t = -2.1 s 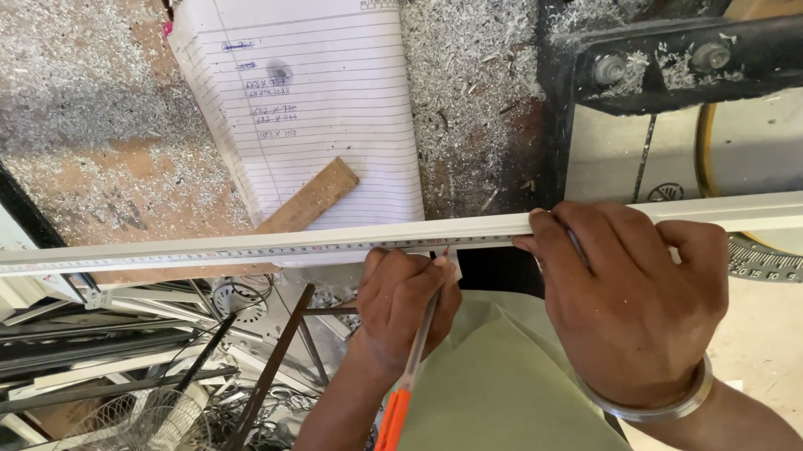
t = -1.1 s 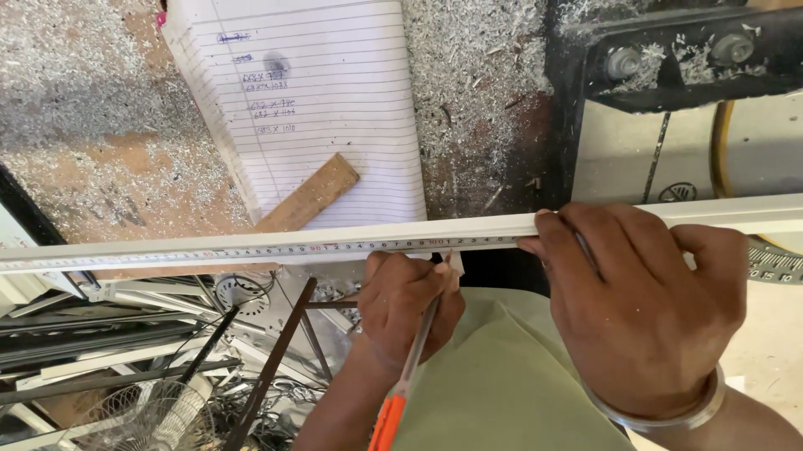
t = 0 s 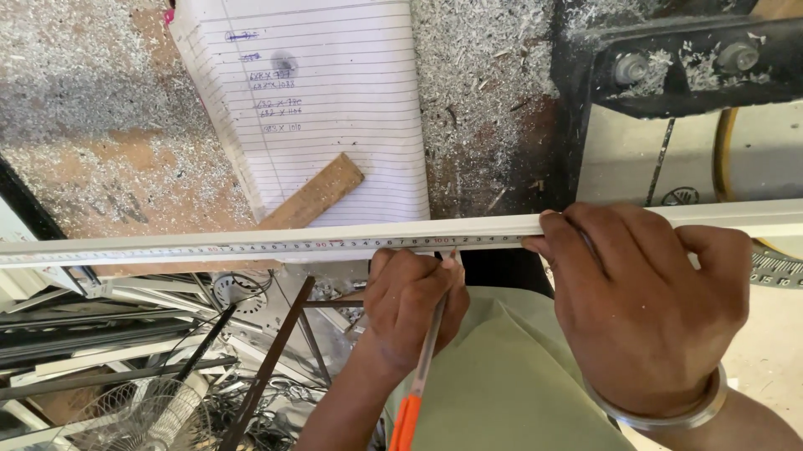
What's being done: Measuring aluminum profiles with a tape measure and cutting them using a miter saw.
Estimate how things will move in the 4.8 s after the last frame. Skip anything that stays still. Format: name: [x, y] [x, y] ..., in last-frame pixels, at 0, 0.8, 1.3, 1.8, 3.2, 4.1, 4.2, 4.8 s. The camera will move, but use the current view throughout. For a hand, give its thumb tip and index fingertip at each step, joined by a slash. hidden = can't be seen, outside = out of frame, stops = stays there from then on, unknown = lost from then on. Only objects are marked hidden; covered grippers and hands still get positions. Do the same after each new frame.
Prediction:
orange tape measure: [560, 237] [561, 233] [535, 286] [418, 314] [292, 199] stops
pen with orange cap: [424, 355] [406, 360] [210, 413] outside [223, 271] [342, 247] [350, 245] [360, 240]
long white aluminum profile: [401, 231] [402, 230] [253, 254] [253, 254] [402, 234] [436, 196] [439, 191] [445, 185]
left hand: [457, 262]/[448, 270] [457, 267]/[449, 275] [183, 345]/[225, 283] outside/[266, 333] [370, 269]/[368, 255] [425, 223]/[433, 202] [432, 215]/[438, 198] [441, 212]/[445, 199]
right hand: [537, 230]/[554, 220] [536, 230]/[557, 222] [498, 351]/[525, 340] [388, 360]/[373, 320] [393, 246]/[422, 207] [484, 178]/[473, 161] [486, 175]/[472, 160] [486, 168]/[473, 157]

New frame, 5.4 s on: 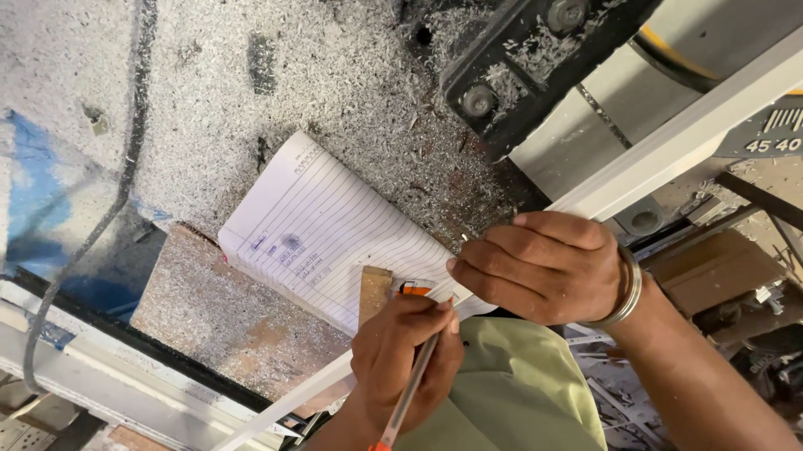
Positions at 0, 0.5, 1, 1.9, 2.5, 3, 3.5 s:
pen with orange cap: [409, 388] [401, 390] [394, 393] [345, 448] [524, 335] [700, 302] outside
long white aluminum profile: [452, 287] [447, 291] [446, 293] [527, 211] [771, 80] outside outside
left hand: [455, 313]/[448, 310] [441, 310]/[434, 305] [438, 312]/[431, 307] [355, 397]/[336, 382] [516, 304]/[494, 287] [670, 207]/[644, 176] outside
right hand: [474, 258]/[451, 260] [470, 266]/[446, 266] [469, 269]/[444, 270] [438, 374]/[434, 363] unknown

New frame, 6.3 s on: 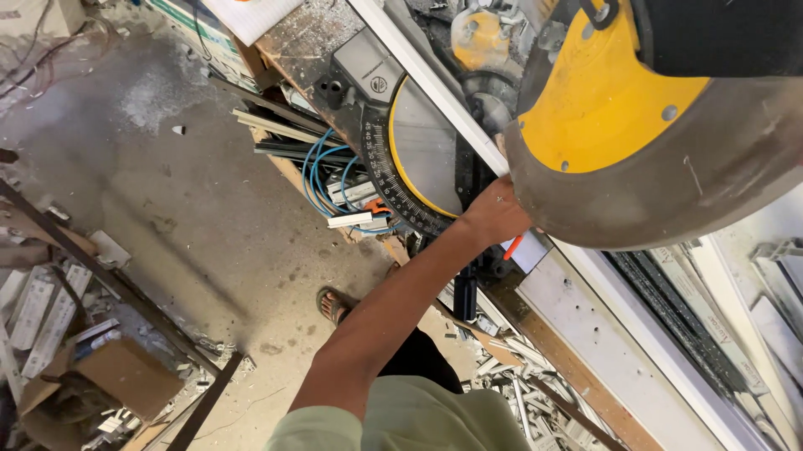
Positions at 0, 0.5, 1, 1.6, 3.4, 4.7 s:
pen with orange cap: [513, 246] [513, 241] [518, 233] hidden [502, 216] [531, 219]
long white aluminum profile: [483, 147] [489, 142] [479, 114] [485, 94] [538, 211] [585, 246]
yellow and black miter saw: [615, 106] [615, 106] [622, 94] [656, 100] [562, 56] [579, 77]
left hand: [536, 223]/[532, 209] [535, 223]/[533, 212] [541, 196]/[549, 181] [546, 166]/[567, 151] [524, 178]/[535, 164] [584, 162]/[594, 113]

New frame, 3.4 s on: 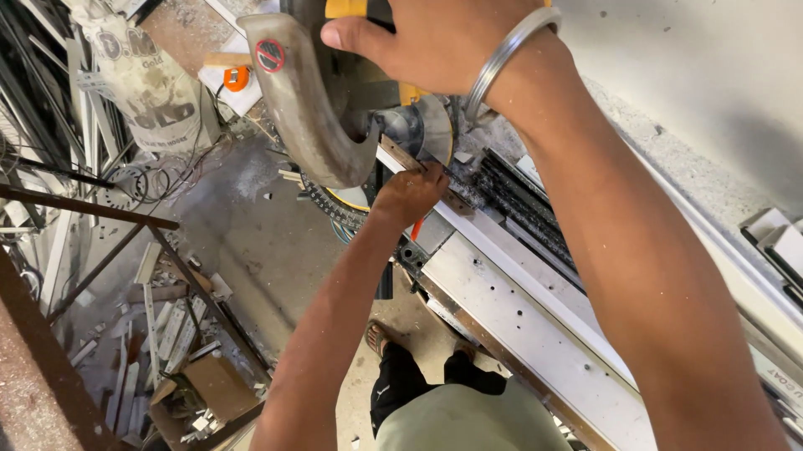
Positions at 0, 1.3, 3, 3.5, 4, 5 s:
pen with orange cap: [417, 228] [414, 220] [319, 136] [203, 72] outside [319, 152]
long white aluminum profile: [458, 219] [483, 238] [345, 138] [345, 138] [345, 138] [476, 243]
shorter white aluminum profile: hidden hidden [250, 4] outside outside outside
yellow and black miter saw: [358, 88] [378, 98] outside [350, 7] stops
left hand: [427, 191]/[433, 177] [443, 161]/[432, 121] [329, 106]/[343, 83] [200, 40]/[206, 10] outside [345, 139]/[353, 116]
right hand: [338, 45]/[391, 17] [358, 164]/[406, 131] outside unknown

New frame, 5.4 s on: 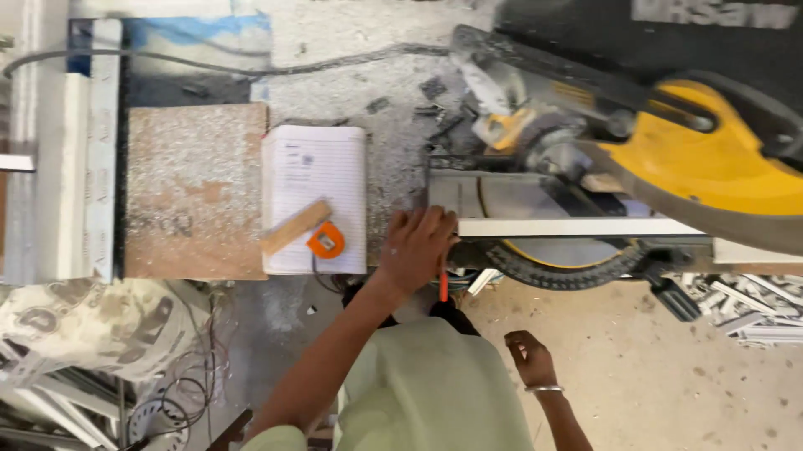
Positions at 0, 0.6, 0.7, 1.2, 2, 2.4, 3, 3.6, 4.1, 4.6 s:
orange tape measure: [326, 241] [303, 269] [304, 271] [183, 300] [196, 271] [221, 258] [253, 255] [250, 261] [249, 259] [229, 260]
pen with orange cap: [443, 282] [222, 300] [207, 295] [166, 331] [20, 315] [125, 289] [206, 281] [208, 281] [204, 284] [190, 291]
long white aluminum profile: [590, 227] [340, 239] [312, 239] [275, 246] [275, 246] [256, 251] [311, 241] stops
left hand: [457, 242]/[451, 219] [226, 260]/[217, 234] [197, 256]/[193, 235] [204, 291]/[197, 275] [51, 265]/[42, 260] [113, 248]/[106, 237] [203, 263]/[193, 246] [195, 257]/[192, 249] [202, 265]/[190, 245] [188, 261]/[176, 243]
right hand: [511, 345]/[508, 339] [329, 292]/[342, 251] [329, 288]/[343, 252] [270, 344]/[286, 286] [304, 271]/[313, 254] [322, 245]/[324, 234] [310, 248]/[318, 237] [304, 253]/[313, 242] [305, 250]/[313, 238] [291, 250]/[296, 240]

